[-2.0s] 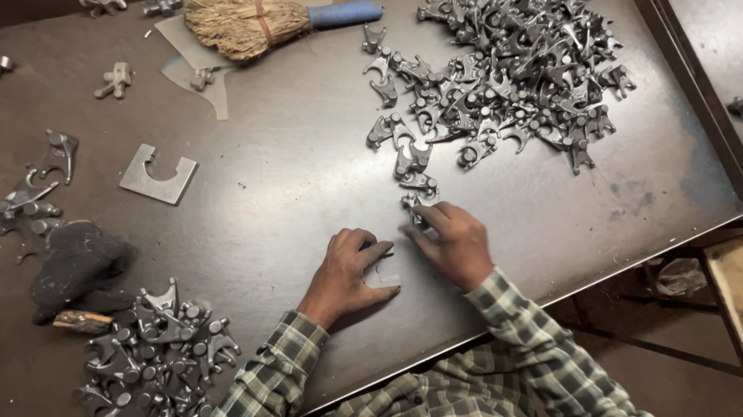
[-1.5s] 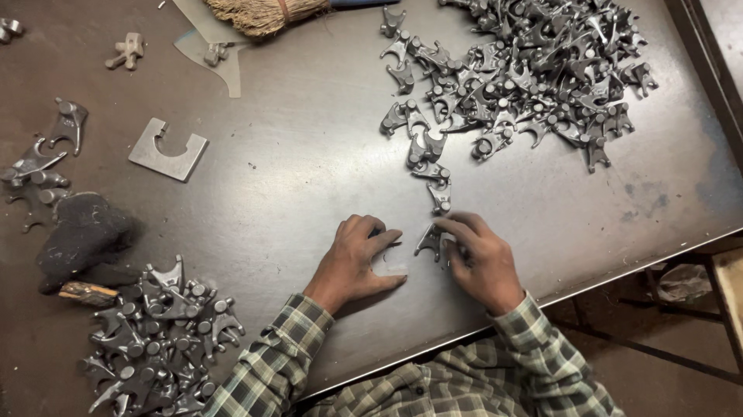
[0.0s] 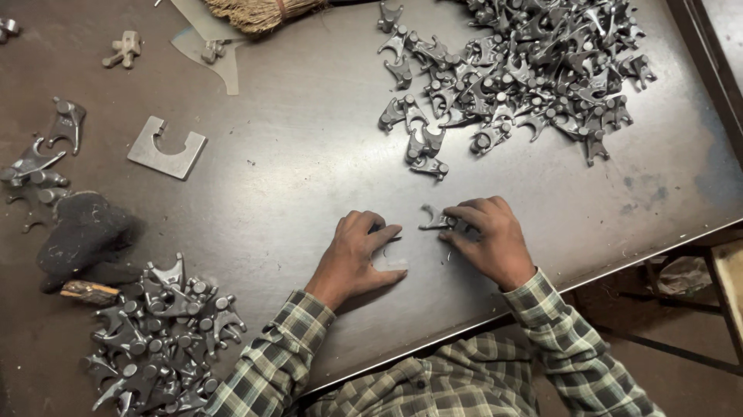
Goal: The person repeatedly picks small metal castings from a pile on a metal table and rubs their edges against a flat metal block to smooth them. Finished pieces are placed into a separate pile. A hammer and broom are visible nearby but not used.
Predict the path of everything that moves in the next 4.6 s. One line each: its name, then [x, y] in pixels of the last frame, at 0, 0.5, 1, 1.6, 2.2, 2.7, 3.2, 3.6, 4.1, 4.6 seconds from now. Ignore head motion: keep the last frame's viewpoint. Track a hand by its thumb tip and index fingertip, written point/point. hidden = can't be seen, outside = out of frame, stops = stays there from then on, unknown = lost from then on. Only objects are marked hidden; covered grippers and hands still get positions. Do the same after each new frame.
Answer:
flat notched metal block: [390, 256] [389, 257] [390, 255] [390, 256] [387, 256] [376, 256] [352, 252] [371, 254] stops
forked metal casting: [467, 229] [445, 254] hidden hidden hidden hidden hidden hidden hidden hidden
forked metal casting: [440, 220] [417, 248] [478, 212] hidden hidden hidden hidden hidden hidden hidden
forked metal casting: [430, 168] [430, 168] [430, 168] [434, 232] [417, 249] hidden hidden hidden hidden hidden
forked metal casting: hidden hidden hidden hidden hidden hidden hidden hidden [413, 185] [428, 244]
left hand: [401, 276]/[395, 232] [401, 276]/[395, 232] [402, 275]/[395, 232] [402, 276]/[395, 232] [399, 274]/[392, 229] [391, 272]/[384, 229] [366, 272]/[349, 227] [376, 278]/[363, 234] [384, 281]/[370, 234] [385, 280]/[370, 233]
right hand: [447, 233]/[452, 211] [427, 255]/[423, 236] [472, 211]/[473, 202] [438, 239]/[439, 219] [436, 255]/[420, 229] outside [375, 152]/[391, 105] [390, 190]/[384, 170] [409, 213]/[415, 192] [433, 252]/[434, 232]

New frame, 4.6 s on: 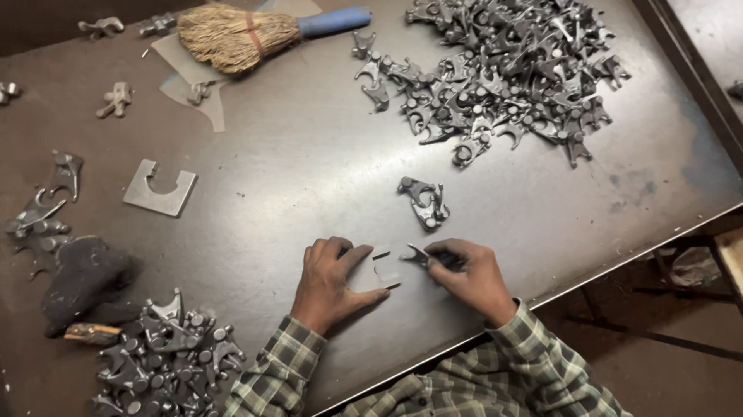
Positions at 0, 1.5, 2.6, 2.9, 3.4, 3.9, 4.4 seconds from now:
forked metal casting: [425, 257] [232, 326] stops
forked metal casting: [425, 215] [425, 215] [420, 255] [417, 259] [406, 263] [456, 223] hidden
forked metal casting: [440, 205] [440, 205] [440, 205] [440, 205] [440, 205] [439, 204] [428, 255]
left hand: [383, 298]/[365, 252] [388, 289]/[378, 249] [389, 292]/[379, 243] stops
right hand: [428, 265]/[427, 245] [374, 283]/[370, 251] [427, 268]/[427, 240] [424, 267]/[420, 247] [416, 268]/[411, 249] [437, 222]/[449, 201] [431, 265]/[430, 243]

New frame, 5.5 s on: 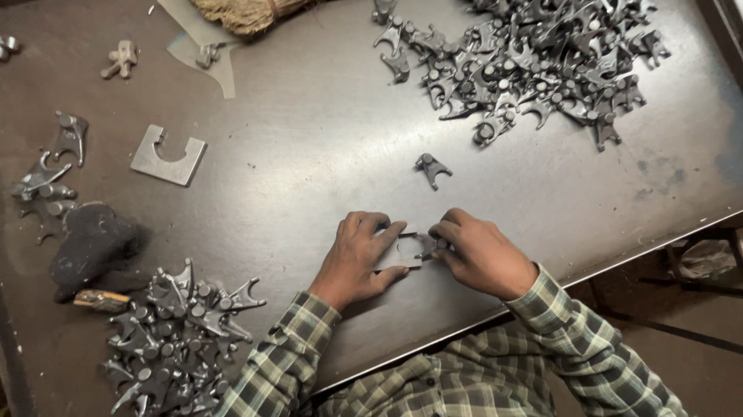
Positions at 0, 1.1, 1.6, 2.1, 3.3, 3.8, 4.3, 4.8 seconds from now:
forked metal casting: [427, 247] [374, 239] [262, 323] stops
forked metal casting: [432, 169] [432, 169] [432, 169] [451, 202] [477, 228] hidden hidden hidden
forked metal casting: [488, 131] [488, 131] [488, 131] [488, 131] [488, 131] [486, 150] [467, 223] [438, 240]
right hand: [438, 254]/[435, 234] [418, 247]/[407, 218] [476, 140]/[461, 124] [451, 205]/[451, 183] [465, 238]/[459, 219] [465, 158]/[480, 143] [459, 229]/[463, 217] [447, 247]/[445, 226]

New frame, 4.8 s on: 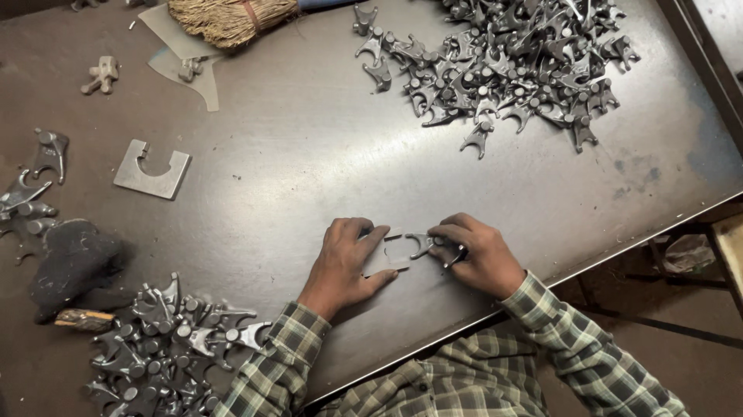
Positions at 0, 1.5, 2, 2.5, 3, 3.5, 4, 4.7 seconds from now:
flat notched metal block: [381, 256] [382, 256] [381, 255] [381, 257] [355, 260] [372, 270] [373, 275] hidden
forked metal casting: [425, 244] [480, 176] hidden hidden hidden hidden hidden hidden
forked metal casting: [476, 139] [460, 162] [429, 237] [423, 247] hidden hidden hidden hidden
left hand: [392, 278]/[383, 230] [393, 278]/[384, 231] [392, 278]/[383, 230] [391, 278]/[382, 230] [377, 280]/[370, 232] [388, 291]/[377, 241] [388, 291]/[378, 242] [418, 252]/[414, 205]
right hand: [434, 251]/[432, 230] [468, 182]/[475, 159] [444, 247]/[439, 225] [428, 252]/[423, 229] outside [422, 72]/[439, 28] [336, 75]/[340, 42] [412, 200]/[411, 192]

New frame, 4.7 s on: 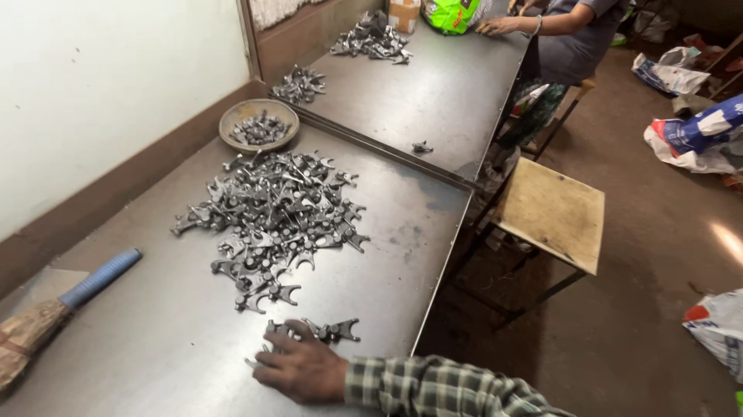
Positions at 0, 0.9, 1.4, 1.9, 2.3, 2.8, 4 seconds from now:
forked metal casting: hidden [297, 388] [300, 382] [301, 385] [298, 385] [301, 407] [333, 333]
left hand: [316, 412]/[286, 373] outside/[253, 416] outside/[253, 413] outside outside outside outside
right hand: [267, 380]/[262, 374] [298, 402]/[290, 374] [299, 395]/[294, 367] [302, 396]/[296, 369] [304, 392]/[296, 368] [308, 413]/[298, 390] [338, 337]/[336, 323]

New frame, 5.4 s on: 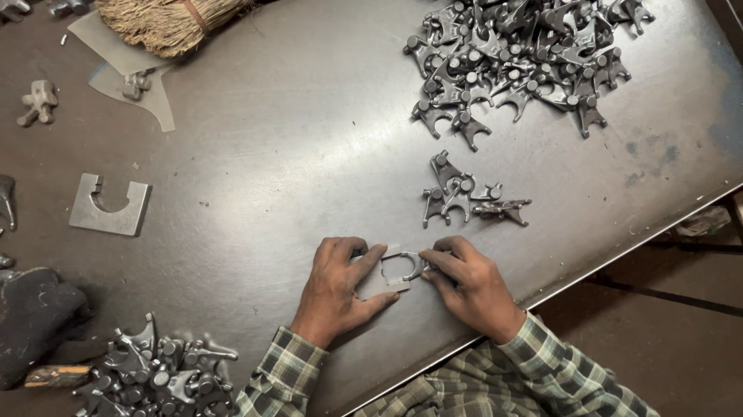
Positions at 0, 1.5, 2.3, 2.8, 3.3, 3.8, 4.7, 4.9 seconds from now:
flat notched metal block: [381, 273] [377, 268] [380, 266] [381, 265] [376, 259] [393, 257] [394, 251] [394, 249]
forked metal casting: [488, 211] [473, 252] [435, 262] [417, 262] [414, 257] [427, 248] [358, 279] outside
left hand: [394, 301]/[380, 250] [392, 297]/[379, 247] [393, 295]/[381, 245] [394, 295]/[384, 245] [394, 291]/[382, 239] [396, 287]/[387, 237] [396, 254]/[391, 226] [397, 279]/[382, 232]
right hand: [427, 274]/[424, 250] [489, 254]/[485, 227] [439, 273]/[440, 249] [422, 269]/[423, 246] [414, 264]/[411, 241] [431, 262]/[443, 241] [333, 325]/[309, 309] [454, 233]/[443, 202]

